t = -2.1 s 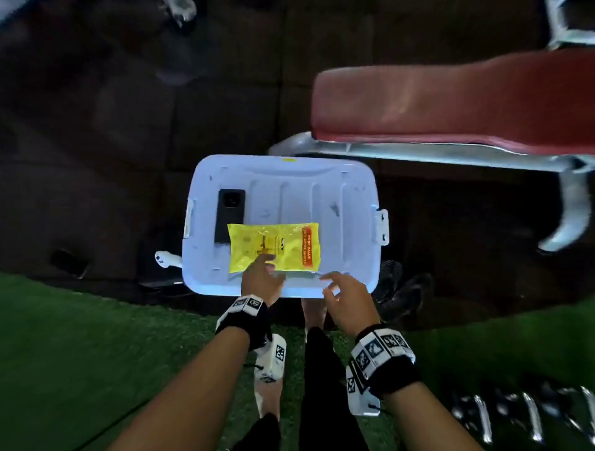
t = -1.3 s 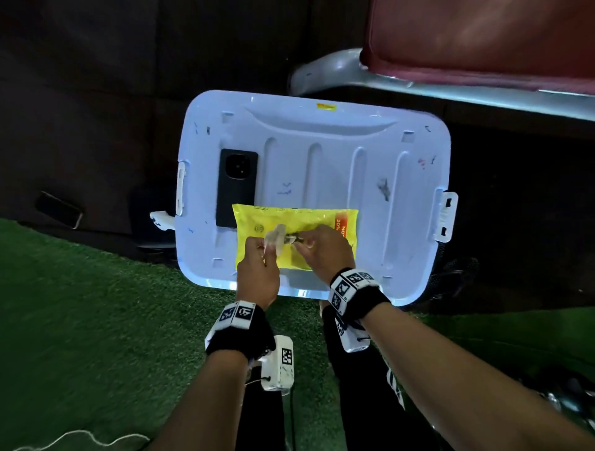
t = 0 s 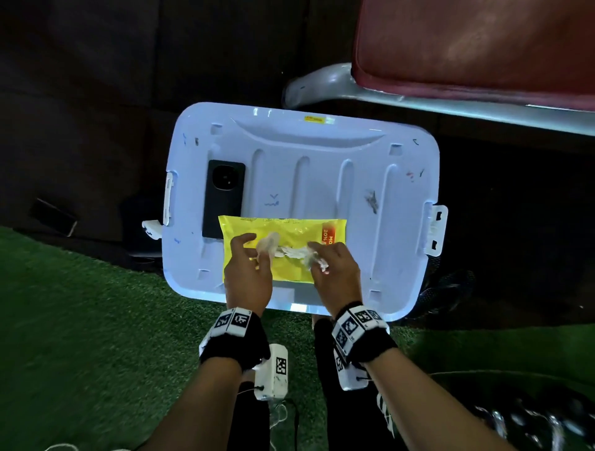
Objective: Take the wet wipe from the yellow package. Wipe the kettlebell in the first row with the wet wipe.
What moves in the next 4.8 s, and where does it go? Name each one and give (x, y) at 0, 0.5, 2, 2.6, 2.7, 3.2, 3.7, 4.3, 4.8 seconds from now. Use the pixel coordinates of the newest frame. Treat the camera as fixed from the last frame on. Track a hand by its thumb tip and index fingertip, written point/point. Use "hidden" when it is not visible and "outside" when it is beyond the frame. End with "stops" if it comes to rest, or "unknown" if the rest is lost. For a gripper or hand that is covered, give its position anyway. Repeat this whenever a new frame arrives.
yellow wet wipe package: (283, 248) (283, 249) (292, 267) hidden hidden hidden hidden hidden hidden
white wet wipe: (314, 260) (283, 268) (400, 354) outside outside outside (433, 431) (433, 448) (429, 446)
small black kettlebell with chrome handle: (489, 420) (489, 420) (489, 420) (489, 420) (489, 420) outside outside outside outside
left hand: (264, 246)/(254, 235) (266, 251)/(262, 233) (335, 320)/(345, 308) (399, 421)/(412, 413) (401, 417)/(415, 400) (414, 416)/(423, 406) (416, 414)/(427, 399) (415, 414)/(427, 406) (415, 416)/(426, 405)
right hand: (315, 263)/(309, 244) (287, 270)/(279, 248) (403, 363)/(406, 354) outside outside outside (432, 441)/(438, 430) outside (425, 447)/(433, 447)

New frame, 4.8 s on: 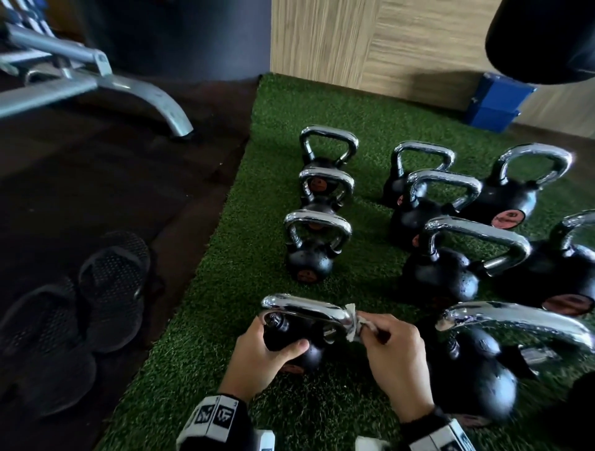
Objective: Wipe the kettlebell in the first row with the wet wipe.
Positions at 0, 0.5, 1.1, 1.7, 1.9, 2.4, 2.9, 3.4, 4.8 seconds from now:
white wet wipe: (353, 322) (360, 332) (309, 304) (274, 301) (265, 303) (264, 325) (292, 296) (291, 286) (313, 360)
small black kettlebell with chrome handle: (302, 333) (305, 336) (305, 336) (305, 332) (303, 331) (304, 329) (304, 324) (304, 318) (311, 323)
left hand: (307, 344)/(288, 319) (246, 322)/(260, 286) (296, 297)/(301, 279) (268, 299)/(270, 286) (260, 303)/(259, 289) (258, 324)/(257, 314) (294, 290)/(289, 286) (291, 280)/(290, 274) (316, 361)/(312, 350)
right hand: (363, 331)/(351, 314) (365, 335)/(358, 330) (316, 305)/(335, 292) (312, 343)/(321, 328) (313, 345)/(321, 327) (316, 346)/(324, 332) (327, 354)/(320, 346) (309, 326)/(310, 310) (322, 331)/(320, 312)

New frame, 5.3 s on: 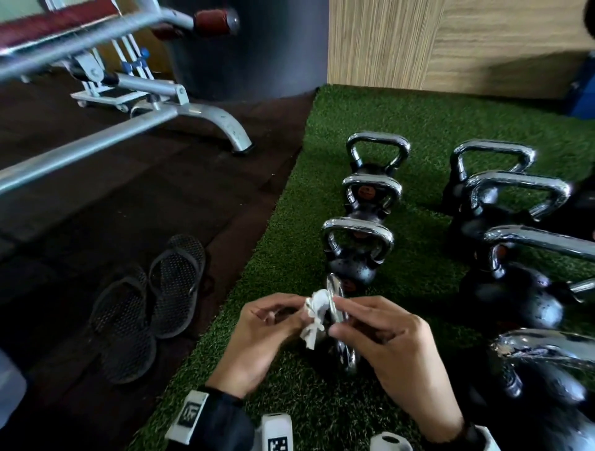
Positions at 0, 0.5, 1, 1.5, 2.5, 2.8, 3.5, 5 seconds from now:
white wet wipe: (316, 316) (352, 304) (354, 305) (353, 290) (334, 348) (329, 358) (337, 354) (332, 294)
left hand: (310, 317)/(311, 303) (319, 337)/(320, 293) (355, 373)/(337, 287) (349, 374)/(340, 304) (344, 368)/(346, 308) (337, 365)/(342, 318) (336, 378)/(356, 313) (337, 381)/(352, 300)
right hand: (335, 337)/(336, 304) (358, 312)/(359, 296) (356, 301)/(357, 292) (350, 288)/(351, 277) (337, 354)/(344, 345) (333, 367)/(337, 351) (338, 353)/(327, 355) (348, 301)/(354, 298)

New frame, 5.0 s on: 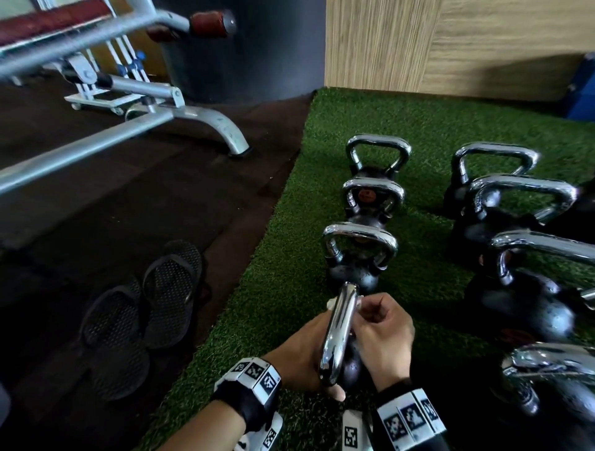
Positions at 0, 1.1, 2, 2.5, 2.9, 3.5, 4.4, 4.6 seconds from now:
white wet wipe: (335, 303) (378, 330) (403, 252) (387, 222) (369, 221) (368, 226) (391, 265) (400, 247)
small black kettlebell with chrome handle: (342, 344) (335, 350) (316, 322) stops
left hand: (341, 396)/(355, 310) (312, 346)/(345, 293) (320, 276)/(318, 249) (351, 273)/(348, 261) (351, 271)/(347, 262) (350, 272)/(350, 259) (352, 268)/(350, 255) (324, 268)/(340, 258)
right hand: (351, 310)/(357, 308) (377, 331)/(374, 326) (398, 257)/(403, 244) (393, 228)/(386, 214) (371, 222)/(365, 214) (372, 228)/(363, 218) (394, 264)/(387, 258) (400, 245)/(403, 242)

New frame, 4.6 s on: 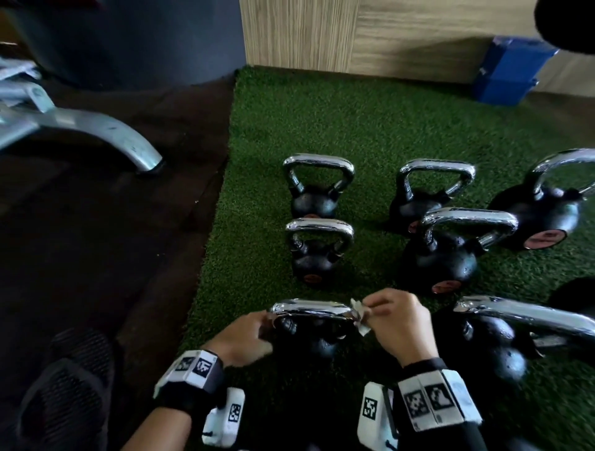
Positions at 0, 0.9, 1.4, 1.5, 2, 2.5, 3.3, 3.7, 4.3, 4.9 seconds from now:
white wet wipe: (360, 316) (304, 304) (281, 307) (271, 310) (272, 333) (288, 300) (303, 279) (308, 288) (310, 353) (295, 324)
left hand: (275, 345)/(293, 328) (305, 306)/(310, 290) (281, 314)/(283, 295) (270, 315)/(272, 297) (269, 330)/(270, 320) (288, 297)/(289, 294) (305, 282)/(307, 274) (305, 292)/(306, 286) (313, 351)/(305, 342) (294, 330)/(293, 314)
right hand: (359, 313)/(363, 311) (344, 349)/(340, 315) (319, 343)/(334, 334) (319, 343)/(335, 337) (320, 340)/(334, 331) (327, 375)/(324, 357) (312, 332)/(324, 308) (311, 331)/(319, 310) (317, 334)/(323, 309) (328, 312)/(329, 295)

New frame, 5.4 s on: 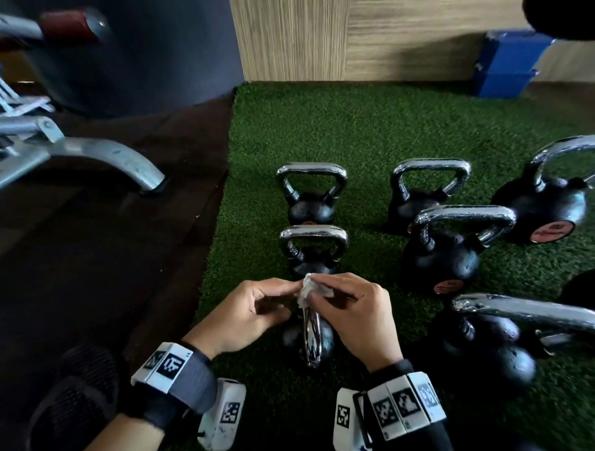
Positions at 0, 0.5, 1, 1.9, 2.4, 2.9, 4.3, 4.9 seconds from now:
white wet wipe: (311, 290) (326, 302) (319, 290) (307, 310) (298, 343) (308, 346) (314, 321) (299, 294)
small black kettlebell with chrome handle: (310, 332) (313, 331) (309, 328) (304, 318) (297, 311) (304, 324) (305, 329) (306, 330)
left hand: (290, 313)/(308, 284) (333, 392)/(317, 295) (318, 377)/(308, 292) (309, 365)/(308, 299) (308, 359)/(309, 335) (309, 375)/(318, 309) (303, 382)/(326, 310) (303, 381)/(316, 293)
right hand: (309, 296)/(311, 279) (325, 298)/(327, 293) (313, 293)/(316, 279) (316, 317)/(305, 302) (304, 341)/(305, 331) (313, 345)/(299, 345) (302, 331)/(308, 315) (313, 303)/(318, 302)

